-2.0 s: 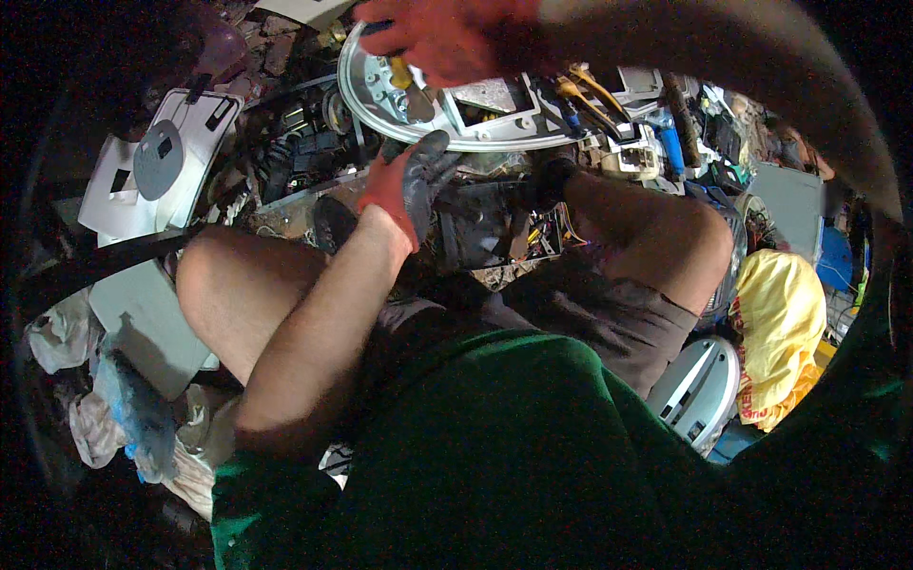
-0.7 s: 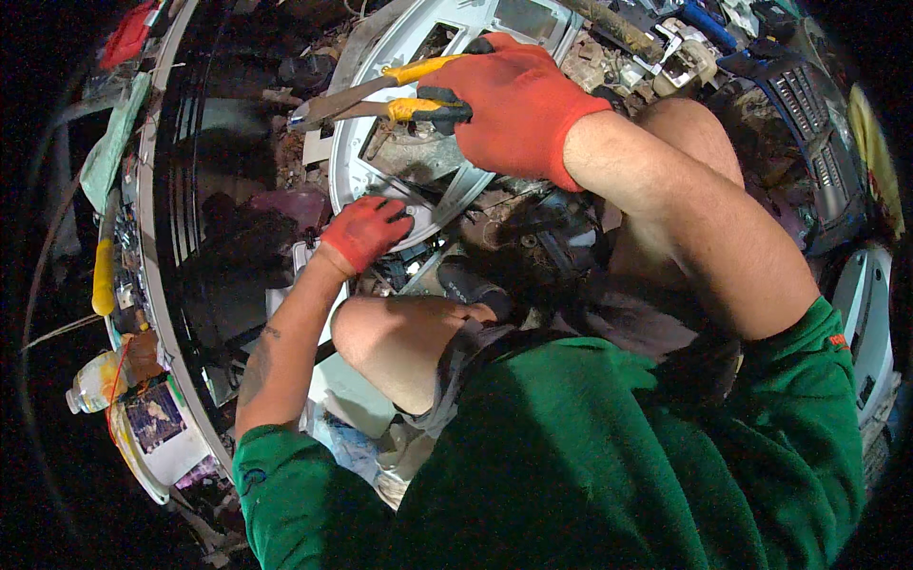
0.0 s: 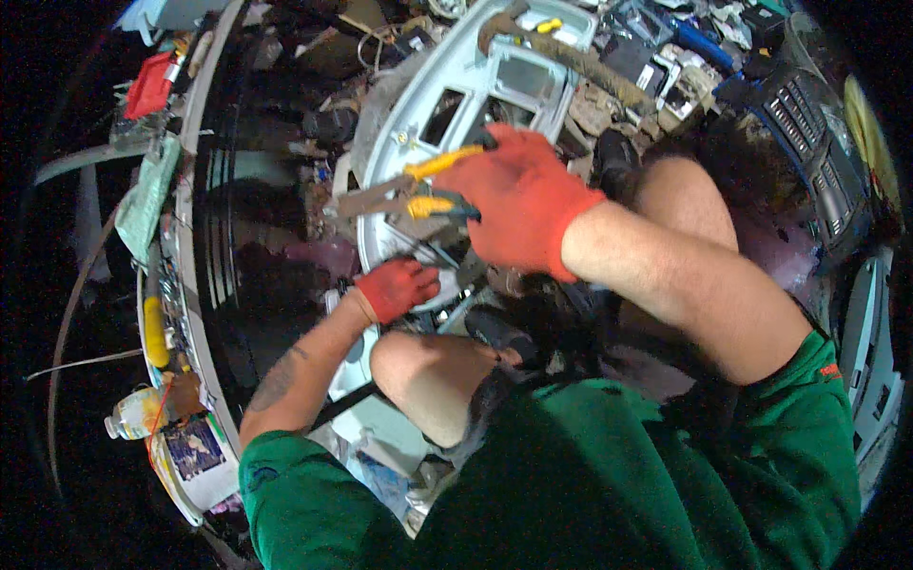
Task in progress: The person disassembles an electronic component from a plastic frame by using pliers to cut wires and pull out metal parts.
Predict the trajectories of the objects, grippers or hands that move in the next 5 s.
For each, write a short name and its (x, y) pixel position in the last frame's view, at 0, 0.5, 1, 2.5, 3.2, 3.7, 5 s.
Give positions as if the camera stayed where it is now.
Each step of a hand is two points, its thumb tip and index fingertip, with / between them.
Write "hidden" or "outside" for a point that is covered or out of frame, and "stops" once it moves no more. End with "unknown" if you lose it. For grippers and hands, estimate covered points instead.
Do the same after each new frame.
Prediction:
yellow-handled pliers: (408, 191) (409, 197) (419, 206) (472, 282) (482, 272) (490, 264) (408, 262)
left hand: (417, 299)/(432, 287) (435, 305)/(448, 294) (439, 303)/(445, 292) (419, 274)/(420, 260) (426, 263)/(428, 251) (428, 265)/(424, 253) (417, 257)/(411, 250)
right hand: (474, 219)/(442, 181) (481, 227)/(443, 196) (483, 236)/(456, 196) (504, 300)/(486, 281) (521, 291)/(492, 271) (523, 276)/(501, 258) (399, 240)/(387, 236)

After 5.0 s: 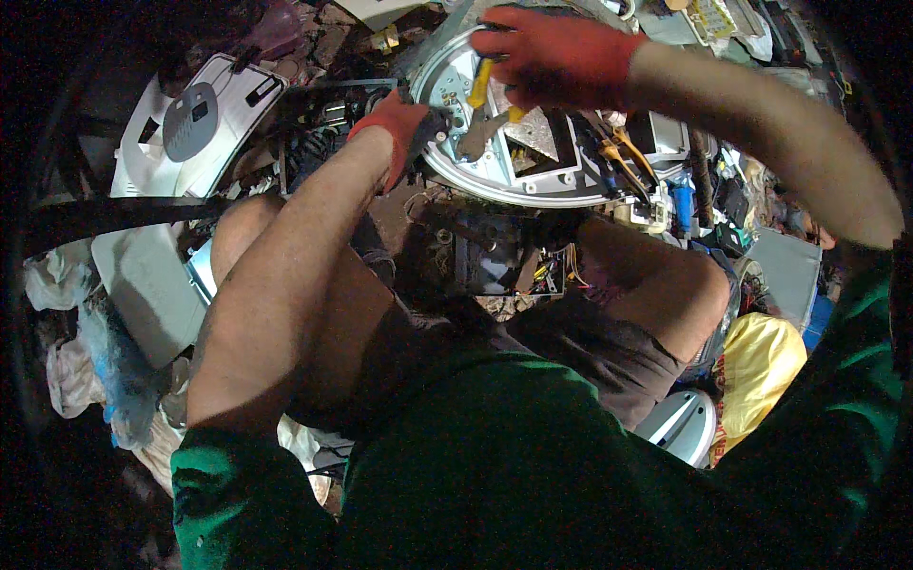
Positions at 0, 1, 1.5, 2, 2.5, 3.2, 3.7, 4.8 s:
yellow-handled pliers: (494, 108) (496, 133) (530, 180) (520, 184) (514, 186) (475, 93) (523, 143) (466, 91)
left hand: (450, 106)/(412, 91) (408, 117)/(411, 75) (422, 113)/(439, 81) (424, 111)/(438, 79) (422, 109)/(435, 80) (425, 105)/(424, 72) (421, 101)/(441, 69) (427, 105)/(430, 70)
right hand: (530, 88)/(520, 70) (536, 151)/(523, 125) (556, 214)/(552, 199) (543, 230)/(541, 198) (541, 232)/(538, 208) (517, 65)/(520, 49) (546, 151)/(550, 132) (501, 61)/(476, 41)

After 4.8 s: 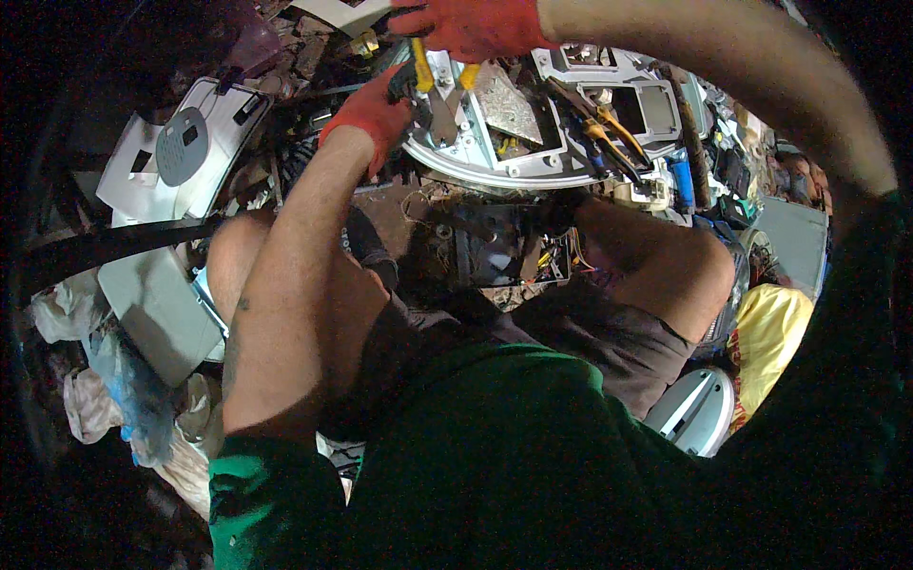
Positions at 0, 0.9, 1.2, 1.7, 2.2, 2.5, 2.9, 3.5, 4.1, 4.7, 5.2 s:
yellow-handled pliers: (445, 85) (564, 139) (550, 139) (541, 126) (525, 146) (504, 161) (510, 162) (503, 163) (499, 104) (504, 152) (502, 165)
left hand: (410, 104)/(410, 68) (416, 142)/(396, 112) (421, 137)/(396, 120) (419, 132)/(394, 120) (408, 179)/(388, 93) (440, 185)/(439, 116) (439, 182)/(441, 123) unknown
right hand: (476, 52)/(450, 36) (578, 201)/(570, 163) (551, 199)/(541, 160) (537, 184)/(530, 157) (547, 201)/(552, 174) (534, 211)/(538, 182) (538, 205)/(539, 178) (529, 217)/(531, 182) (533, 110)/(534, 84) (525, 184)/(534, 165) (532, 205)/(525, 186)

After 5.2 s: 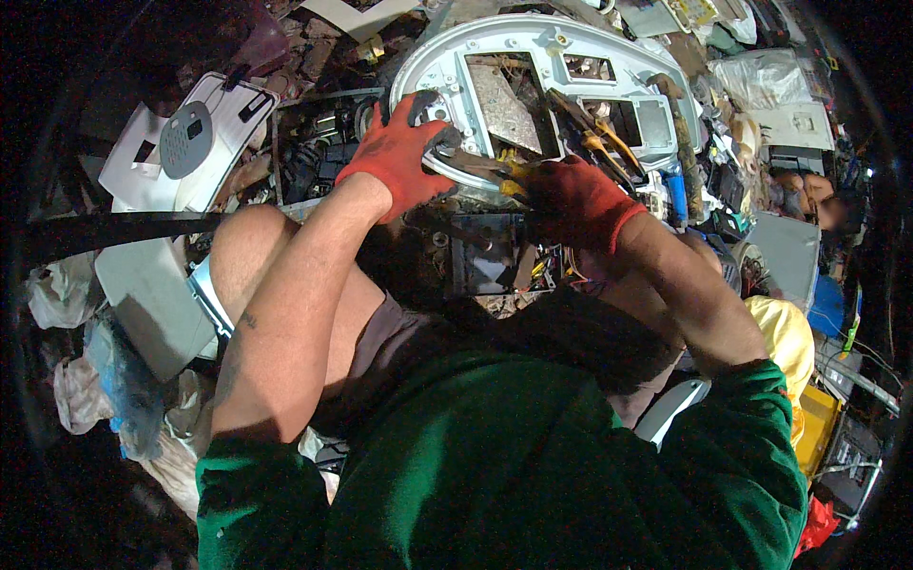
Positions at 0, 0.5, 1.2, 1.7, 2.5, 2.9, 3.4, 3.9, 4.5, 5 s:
yellow-handled pliers: (504, 174) (505, 172) (503, 174) (498, 119) (503, 169) (478, 101) (501, 157) (505, 142) (509, 163) (505, 133)
left hand: (442, 183)/(441, 122) (442, 184)/(448, 126) (444, 184)/(451, 128) (440, 179)/(433, 110) (443, 185)/(444, 119) (437, 180)/(427, 107) (441, 183)/(438, 114) (442, 184)/(430, 107) (438, 181)/(432, 110) (415, 118)/(432, 81)
right hand: (530, 213)/(525, 195) (537, 216)/(536, 195) (525, 228)/(529, 196) (538, 111)/(542, 98) (539, 208)/(537, 191) (522, 84)/(520, 71) (535, 183)/(538, 172) (554, 170)/(551, 145) (539, 207)/(547, 184) (545, 143)/(550, 131)

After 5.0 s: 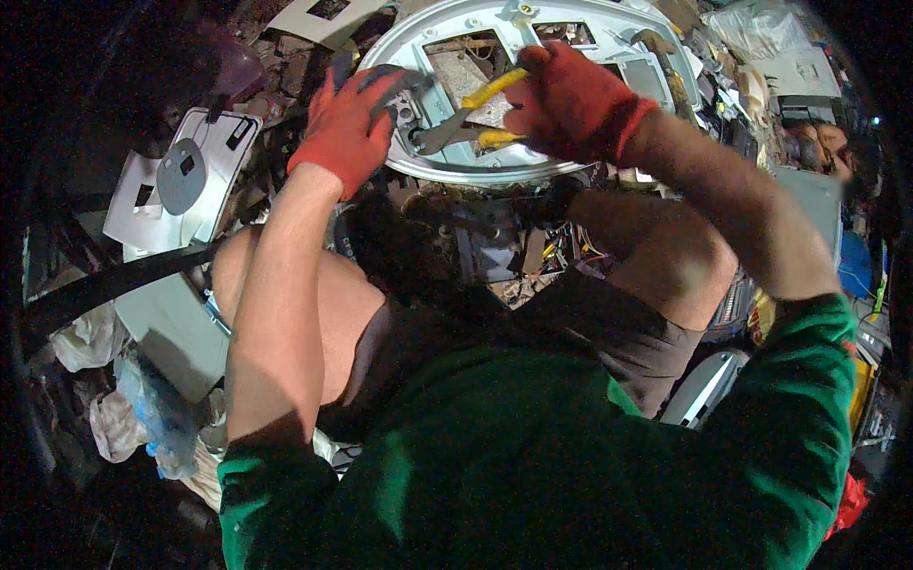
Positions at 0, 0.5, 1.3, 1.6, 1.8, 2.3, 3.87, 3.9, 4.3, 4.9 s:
yellow-handled pliers: (475, 120) (429, 94) (496, 140) (483, 145) (484, 149) (483, 154) (438, 100) (433, 97) (451, 69) (586, 86)
left hand: (381, 122)/(392, 81) (399, 109)/(402, 93) (397, 97)/(402, 67) (393, 135)/(410, 111) (393, 138)/(414, 117) (389, 138)/(414, 120) (385, 131)/(401, 96) (384, 130)/(400, 96) (396, 129)/(396, 86) (398, 141)/(383, 120)
right hand: (520, 123)/(524, 109) (472, 68)/(463, 47) (533, 185)/(537, 155) (525, 186)/(525, 159) (524, 190)/(524, 168) (522, 199)/(525, 174) (489, 86)/(486, 60) (474, 79)/(469, 55) (499, 49)/(479, 26) (593, 149)/(588, 132)

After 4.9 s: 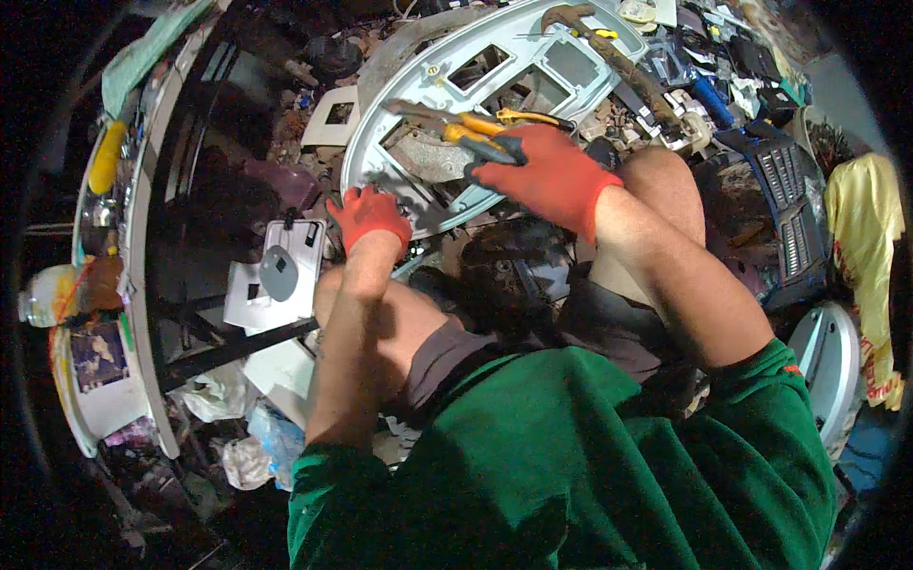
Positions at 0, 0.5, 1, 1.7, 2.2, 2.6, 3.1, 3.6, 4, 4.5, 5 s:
yellow-handled pliers: (456, 127) (444, 119) (445, 128) (435, 121) (441, 117) (447, 116) (456, 185) (452, 206) (457, 205) stops
left hand: (396, 219)/(383, 207) (397, 224)/(378, 218) (387, 219)/(369, 217) (390, 213)/(373, 215) (393, 214)/(369, 216) (395, 220)/(376, 211) (358, 220)/(346, 191) (417, 253)/(386, 194) stops
right hand: (479, 176)/(496, 155) (470, 181)/(484, 149) (473, 183)/(489, 145) (463, 167)/(475, 151) (465, 165)/(478, 142) (469, 162)/(482, 144) (488, 223)/(491, 194) (490, 236)/(492, 211) (498, 237)/(497, 210) (502, 237)/(502, 211) (498, 245)/(496, 216)

